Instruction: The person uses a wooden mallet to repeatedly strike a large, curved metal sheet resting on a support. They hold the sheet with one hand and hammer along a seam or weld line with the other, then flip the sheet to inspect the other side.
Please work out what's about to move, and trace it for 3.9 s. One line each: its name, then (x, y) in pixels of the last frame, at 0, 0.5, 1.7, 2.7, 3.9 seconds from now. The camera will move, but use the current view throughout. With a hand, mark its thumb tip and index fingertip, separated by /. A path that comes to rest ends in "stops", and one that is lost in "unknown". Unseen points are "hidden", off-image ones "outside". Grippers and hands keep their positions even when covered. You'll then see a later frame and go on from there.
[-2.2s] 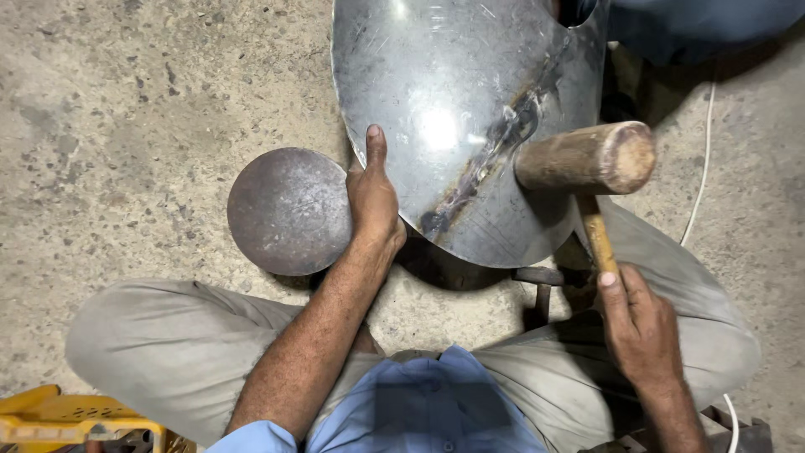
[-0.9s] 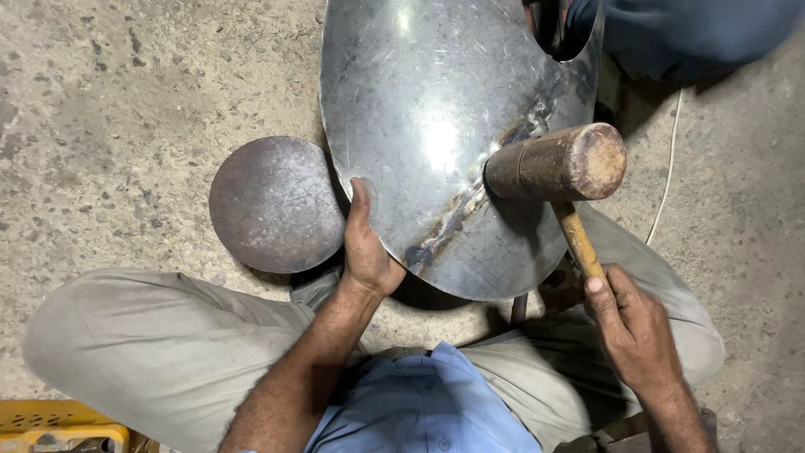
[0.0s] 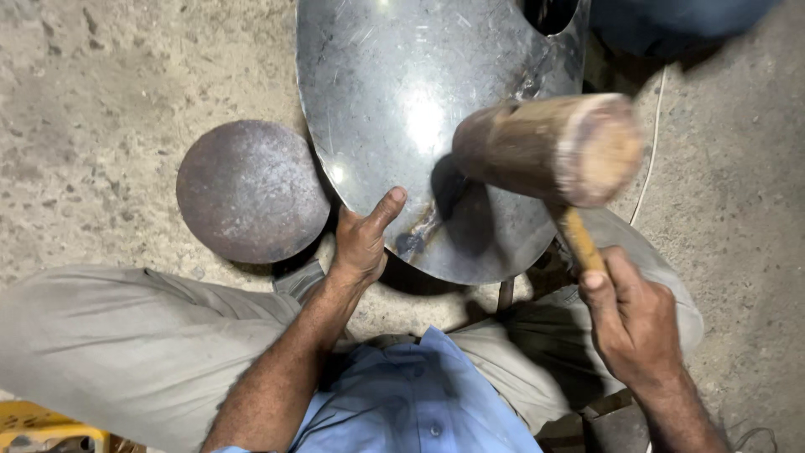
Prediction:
wooden mallet: (546, 155) (673, 235) (716, 173) (732, 191) (712, 239)
curved metal sheet with weld seam: (438, 126) (462, 162) (490, 176) (553, 178) (613, 213)
left hand: (394, 194)/(380, 167) (420, 228)/(406, 197) (449, 248)/(432, 218) (493, 255)/(471, 302) (529, 302)/(508, 343)
right hand: (588, 269)/(585, 283) (639, 313)/(623, 310) (725, 329)/(685, 323) (763, 350)/(732, 350) outside/(794, 359)

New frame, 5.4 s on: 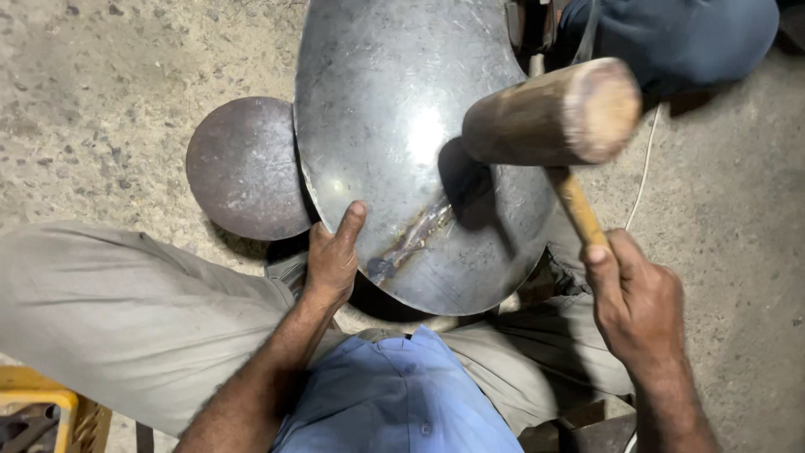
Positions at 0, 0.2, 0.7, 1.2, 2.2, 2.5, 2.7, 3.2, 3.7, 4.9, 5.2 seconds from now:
wooden mallet: (550, 121) (564, 162) (604, 117) (508, 213) (603, 250) (583, 262) (594, 259) (646, 252) outside (748, 335) outside
curved metal sheet with weld seam: (428, 145) (435, 160) (433, 164) (415, 206) (504, 174) (524, 140) (538, 122) (588, 106) (605, 141) (627, 156) (631, 155)
left hand: (356, 210)/(362, 232) (371, 223)/(365, 262) (384, 234)/(373, 265) (356, 264)/(362, 252) (408, 183)/(402, 179) (433, 136)/(432, 133) (468, 107)/(442, 119) (524, 111)/(491, 132) (537, 125)/(511, 118) (537, 138)/(509, 140) (538, 130)/(516, 129)
right hand: (594, 251)/(590, 269) (587, 269)/(589, 280) (615, 271)/(596, 285) (534, 316)/(549, 331) (595, 344)/(602, 357) (583, 354)/(591, 367) (593, 357)/(599, 374) (650, 367)/(643, 378) outside/(721, 429) (773, 419)/(755, 434) outside/(792, 430)

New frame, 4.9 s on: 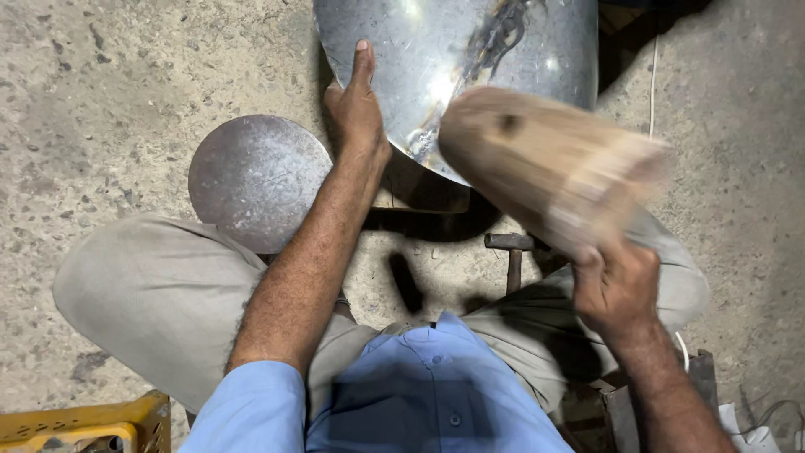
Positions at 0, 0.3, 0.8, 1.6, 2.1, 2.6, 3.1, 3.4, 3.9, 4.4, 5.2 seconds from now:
wooden mallet: (550, 170) (600, 146) (500, 104) (564, 143) (465, 103) (613, 50) (508, 110) (577, 137) (640, 121) (596, 200) (527, 130)
curved metal sheet with weld seam: (459, 53) (457, 49) (448, 52) (442, 74) (435, 47) (444, 54) (457, 65) (459, 98) (472, 119) (470, 139) (460, 107)
left hand: (364, 50)/(367, 65) (358, 41)/(366, 53) (349, 45)/(330, 64) (347, 67)/(348, 71) (337, 57)/(330, 72) (348, 66)/(317, 80) (368, 81)/(365, 82) (379, 103)/(381, 104) (388, 122)/(382, 122) (382, 144)/(376, 141) (372, 127)/(360, 135)
right hand: (568, 229)/(578, 255) (601, 216)/(592, 238) (572, 217)/(581, 237) (564, 230)/(561, 255) (567, 202)/(572, 224) (622, 190)/(606, 216) (608, 194)/(606, 206) (597, 221)/(601, 235) (653, 251)/(631, 256) (616, 278)/(615, 280) (613, 247)/(612, 262)

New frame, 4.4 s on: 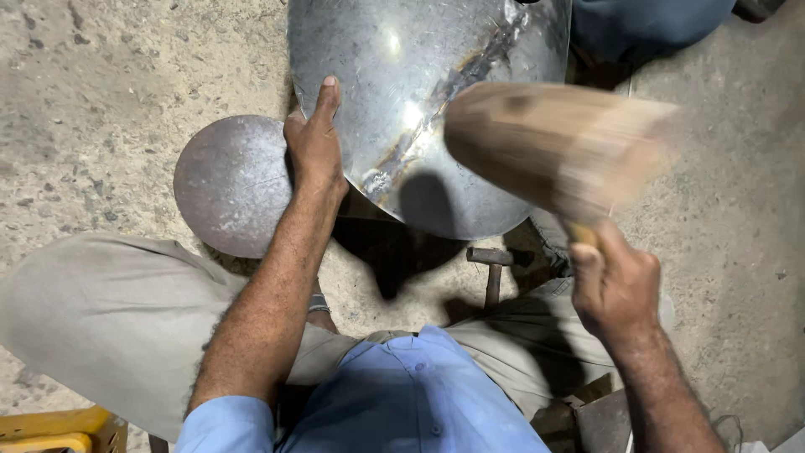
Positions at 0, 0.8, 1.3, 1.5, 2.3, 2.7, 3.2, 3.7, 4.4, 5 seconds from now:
wooden mallet: (556, 151) (486, 67) (558, 94) (521, 73) (571, 160) (568, 164) (539, 61) (612, 152) (634, 99) (636, 39)
curved metal sheet with weld seam: (430, 91) (420, 52) (422, 67) (421, 63) (415, 83) (407, 98) (391, 90) (392, 101) (384, 81) (394, 86)
left hand: (331, 83)/(328, 88) (319, 59)/(310, 78) (330, 69)/(326, 88) (327, 68)/(322, 88) (317, 89)/(305, 92) (308, 101)/(301, 111) (289, 94)/(297, 95) (282, 101)/(291, 106) (264, 70)/(276, 79) (273, 75)/(281, 86)
right hand: (573, 232)/(573, 241) (571, 194)/(569, 218) (587, 185)/(581, 208) (583, 207)/(581, 223) (546, 238)/(553, 256) (566, 243)/(562, 259) (569, 202)/(558, 222) (575, 241)/(563, 257) (597, 216)/(577, 225) (617, 197)/(588, 214)

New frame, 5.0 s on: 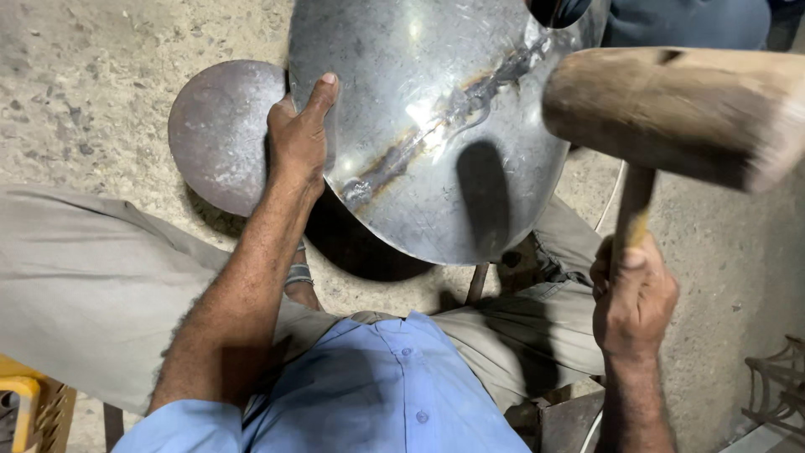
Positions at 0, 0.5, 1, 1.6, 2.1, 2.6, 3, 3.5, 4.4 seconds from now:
wooden mallet: (667, 118) (510, 161) (562, 146) (575, 111) (641, 189) (527, 140) (650, 109) (696, 138) (645, 57)
curved metal sheet with weld seam: (438, 107) (437, 114) (427, 108) (450, 92) (453, 100) (456, 97) (468, 86) (467, 74) (506, 43)
left hand: (330, 81)/(329, 87) (335, 88)/(337, 92) (329, 84)/(333, 92) (347, 44)/(340, 49) (356, 62)/(349, 66) (374, 67)/(363, 74) (379, 49)/(374, 57) (379, 31)/(379, 42) (408, 8)/(360, 4)
right hand: (625, 250)/(594, 256) (584, 261)/(576, 270) (578, 278)/(570, 291) (592, 245)/(574, 260) (602, 273)/(581, 270) (572, 262)/(574, 282) (633, 252)/(602, 262) (637, 233)/(616, 239) (642, 197)/(634, 216)

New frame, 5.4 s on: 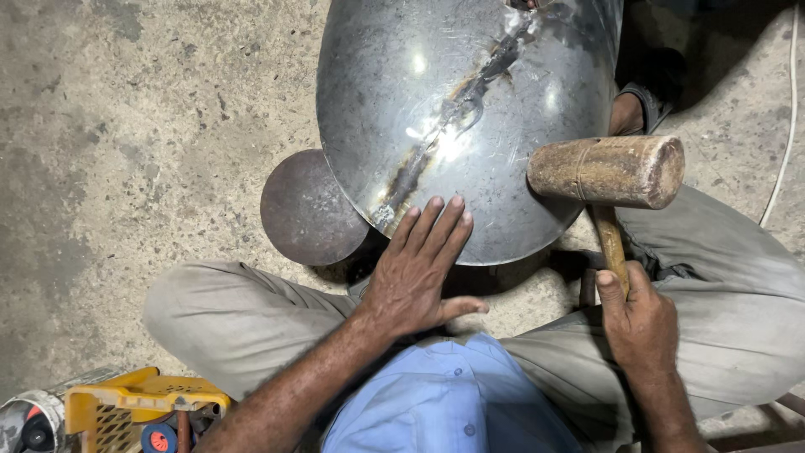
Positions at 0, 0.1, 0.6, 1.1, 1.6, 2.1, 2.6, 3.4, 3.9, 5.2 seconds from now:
wooden mallet: (601, 176) (605, 173) (630, 163) (635, 162) (570, 132) (605, 108) outside outside (635, 87) (717, 115)
curved metal sheet with weld seam: (468, 111) (471, 108) (467, 97) (467, 93) (481, 70) (475, 68) (500, 58) (489, 74) (486, 76) (502, 69)
left hand: (483, 314)/(465, 218) (470, 327)/(456, 232) (499, 227)/(475, 124) (350, 165)/(316, 140) (404, 81)/(413, 90) (400, 83)/(410, 86) (417, 71)/(408, 84) (403, 81)/(406, 84) (398, 75)/(404, 78) (424, 66)/(400, 92)
right hand: (601, 273)/(611, 281) (604, 271)/(613, 279) (618, 261)/(628, 269) (642, 263)/(649, 279) (643, 248)/(647, 276) (672, 256)/(663, 280) (793, 278)/(733, 263) (723, 233)/(704, 238) (726, 236)/(716, 260) (720, 237)/(707, 246)

